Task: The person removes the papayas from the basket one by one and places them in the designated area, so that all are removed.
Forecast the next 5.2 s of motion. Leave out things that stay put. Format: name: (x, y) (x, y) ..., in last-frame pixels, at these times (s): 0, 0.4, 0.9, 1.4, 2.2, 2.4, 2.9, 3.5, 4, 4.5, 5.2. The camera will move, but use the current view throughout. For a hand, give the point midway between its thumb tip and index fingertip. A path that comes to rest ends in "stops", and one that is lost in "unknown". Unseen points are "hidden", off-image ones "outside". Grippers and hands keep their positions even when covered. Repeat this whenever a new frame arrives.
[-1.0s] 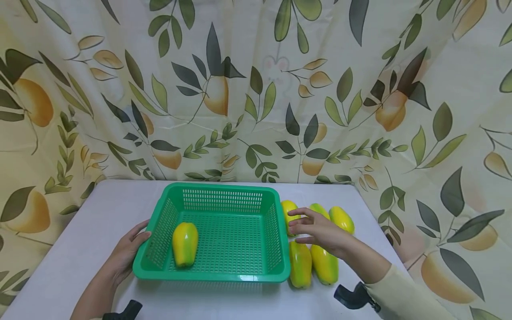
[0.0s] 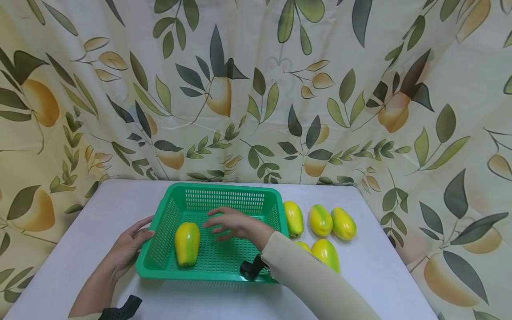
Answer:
yellow-green papaya: (187, 244) (187, 244) (187, 244) (187, 243) (184, 248) (182, 248) (179, 248) (192, 243) (205, 240) (217, 238) (238, 239)
right hand: (214, 220) (207, 227) (202, 232) (200, 232) (200, 231) (199, 232) (191, 237) (203, 231) (215, 228) (228, 226) (250, 227)

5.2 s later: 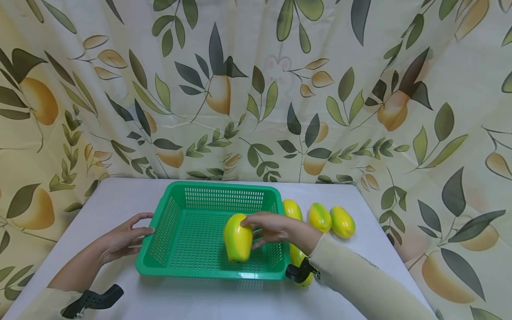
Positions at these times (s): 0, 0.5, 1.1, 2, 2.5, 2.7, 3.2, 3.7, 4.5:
yellow-green papaya: (238, 237) (251, 237) (262, 239) (284, 240) (296, 241) (300, 241) (316, 244) (330, 250) (345, 254)
right hand: (249, 225) (263, 226) (275, 225) (297, 225) (308, 226) (313, 228) (327, 229) (344, 233) (359, 238)

